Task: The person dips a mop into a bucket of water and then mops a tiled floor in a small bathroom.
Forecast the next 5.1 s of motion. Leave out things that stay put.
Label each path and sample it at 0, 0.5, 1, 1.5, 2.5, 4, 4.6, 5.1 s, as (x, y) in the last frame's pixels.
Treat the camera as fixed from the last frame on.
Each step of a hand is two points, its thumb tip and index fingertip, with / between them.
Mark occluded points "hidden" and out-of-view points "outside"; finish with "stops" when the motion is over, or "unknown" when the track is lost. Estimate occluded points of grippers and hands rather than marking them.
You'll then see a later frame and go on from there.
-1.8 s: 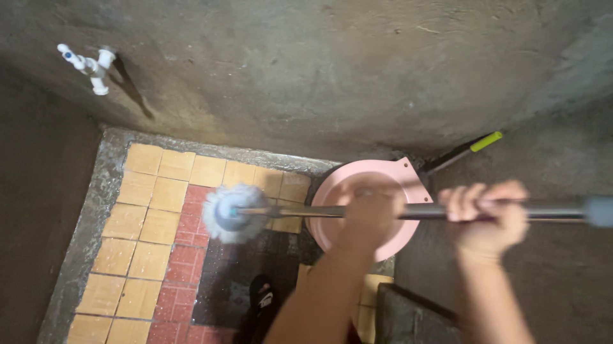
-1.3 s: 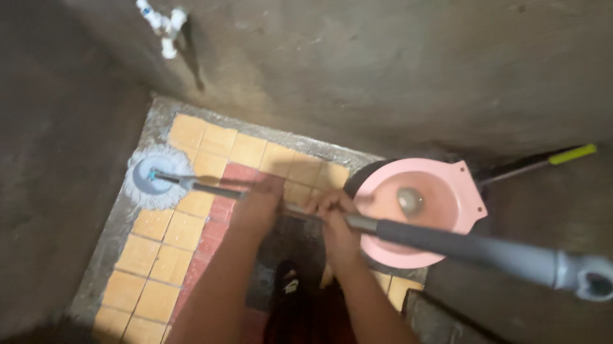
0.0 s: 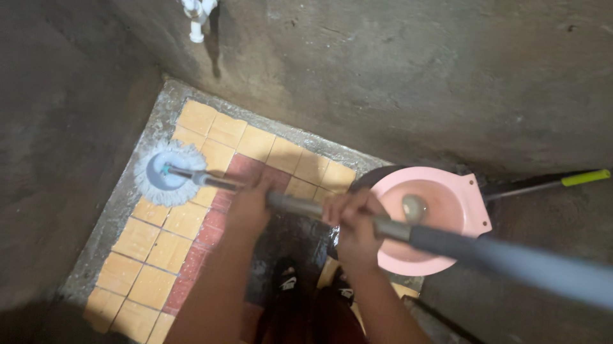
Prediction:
spin mop with metal handle: (292, 204) (421, 240) (452, 287) outside (348, 279) (305, 189) (255, 233) (139, 343)
left hand: (268, 205)/(272, 179) (396, 247)/(393, 239) (428, 270)/(429, 258) (281, 340)/(267, 317) (347, 268)/(336, 258) (298, 172)/(298, 167) (259, 217)/(259, 212) (162, 315)/(160, 302)
right hand: (354, 213)/(353, 217) (578, 255)/(557, 263) outside (345, 333)/(349, 338) (517, 281)/(490, 303) (408, 166)/(405, 177) (323, 192)/(320, 208) (152, 323)/(159, 336)

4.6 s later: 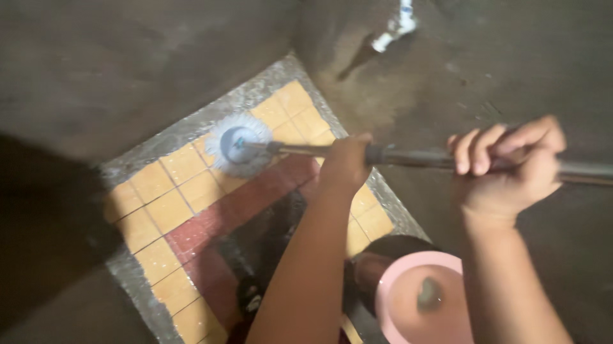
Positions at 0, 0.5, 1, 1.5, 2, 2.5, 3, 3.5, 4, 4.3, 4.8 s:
spin mop with metal handle: (378, 155) (244, 164) (206, 185) (174, 156) (129, 133) (214, 99) (207, 122) (146, 95) (180, 124) (223, 92) (276, 85)
left hand: (366, 153)/(369, 149) (247, 165)/(252, 155) (210, 176)/(220, 164) (203, 171)/(194, 152) (157, 157)/(146, 145) (216, 113)/(222, 111) (213, 142)/(206, 126) (154, 114)/(160, 107) (185, 138)/(182, 124) (224, 94)/(228, 90) (269, 95)/(275, 96)
right hand: (537, 138)/(508, 154) (346, 129)/(331, 147) (282, 167)/(276, 182) (224, 140)/(229, 142) (175, 128)/(172, 119) (287, 64)/(280, 76) (274, 110)/(275, 108) (213, 53)/(217, 62) (245, 103)/(245, 105) (301, 55)/(301, 65) (371, 37)/(365, 57)

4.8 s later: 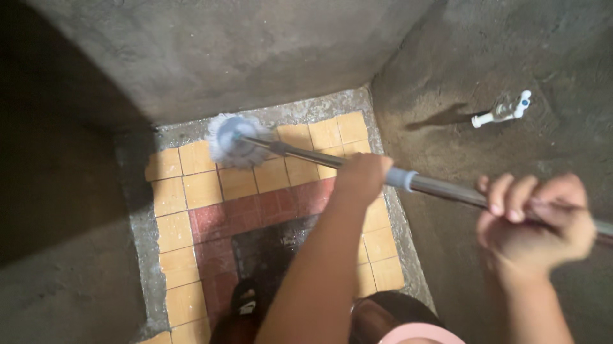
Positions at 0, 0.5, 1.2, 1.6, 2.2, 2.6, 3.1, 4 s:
spin mop with metal handle: (400, 179) (332, 168) (435, 200) (467, 209) (338, 218) (433, 230) (504, 214) (394, 222)
left hand: (379, 173)/(384, 175) (311, 166)/(319, 164) (409, 189)/(420, 186) (438, 203)/(445, 196) (323, 224)/(322, 211) (408, 218)/(412, 214) (472, 211)/(474, 202) (369, 223)/(373, 195)
right hand: (551, 204)/(535, 217) (444, 178)/(440, 181) (588, 268)/(579, 276) outside (451, 251)/(447, 257) (607, 279)/(595, 286) outside (549, 242)/(545, 254)

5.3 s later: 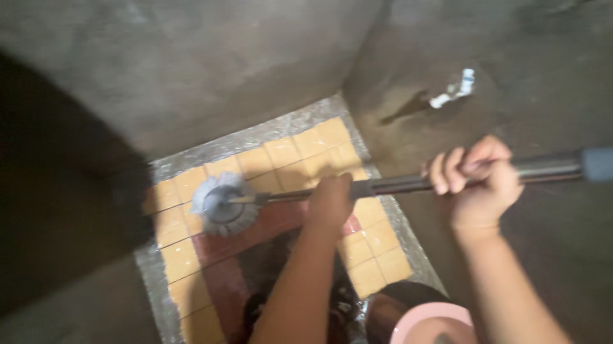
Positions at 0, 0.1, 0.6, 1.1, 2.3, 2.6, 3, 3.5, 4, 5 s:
spin mop with metal handle: (364, 188) (331, 190) (313, 199) (431, 159) (459, 138) (475, 165) (533, 226) (471, 177) (548, 292) (454, 264)
left hand: (350, 193)/(350, 184) (324, 201)/(323, 186) (307, 197)/(313, 179) (410, 160)/(417, 153) (428, 146)/(438, 136) (437, 170)/(447, 160) (499, 226)/(506, 220) (436, 183)/(446, 178) (516, 279)/(522, 279) (425, 251)/(430, 247)
right hand: (478, 166)/(474, 170) (427, 166)/(426, 176) (399, 185)/(398, 191) (581, 158)/(568, 171) (586, 150)/(577, 159) (609, 184)/(598, 192) outside (580, 214)/(571, 216) outside (545, 332)/(543, 334)

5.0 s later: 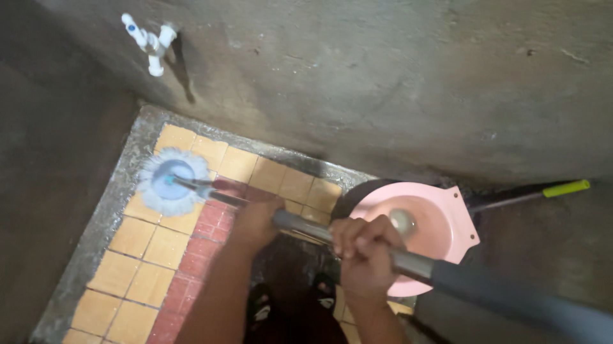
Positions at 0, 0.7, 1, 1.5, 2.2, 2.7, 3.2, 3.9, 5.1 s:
spin mop with metal handle: (289, 223) (468, 225) (475, 218) (370, 212) (271, 232) (336, 163) (218, 294) (233, 280) (248, 272)
left hand: (283, 217)/(286, 207) (452, 217)/(458, 218) (457, 211)/(466, 206) (355, 217)/(359, 206) (272, 234)/(272, 224) (330, 173)/(325, 161) (231, 282)/(227, 273) (244, 277)/(234, 273) (258, 269)/(246, 255)
right hand: (366, 237)/(365, 241) outside/(604, 264) outside (536, 196)/(517, 221) (346, 194)/(345, 203) (445, 41)/(451, 85) (226, 240)/(237, 255) (259, 203)/(277, 227) (266, 203)/(278, 225)

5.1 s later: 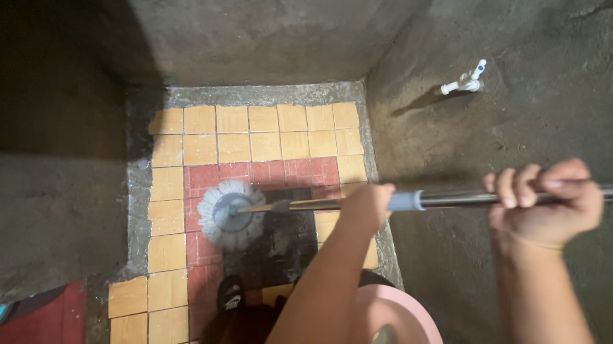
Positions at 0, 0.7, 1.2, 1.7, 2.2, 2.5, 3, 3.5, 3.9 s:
spin mop with metal handle: (405, 201) (266, 210) (400, 216) (287, 243) (235, 249) (332, 236) (325, 239) (211, 234) (314, 244)
left hand: (382, 210)/(388, 194) (270, 215)/(260, 201) (391, 230)/(381, 214) (281, 230)/(284, 214) (311, 257)/(299, 241) (423, 253)/(408, 233) (394, 249)/(387, 235) (277, 240)/(277, 225) (297, 241)/(314, 227)
right hand: (559, 181)/(543, 200) (345, 190)/(350, 206) (580, 192)/(539, 221) (389, 236)/(377, 250) (360, 234)/(355, 250) (517, 221)/(504, 239) (482, 231)/(468, 249) (318, 227)/(318, 236) (436, 237)/(426, 252)

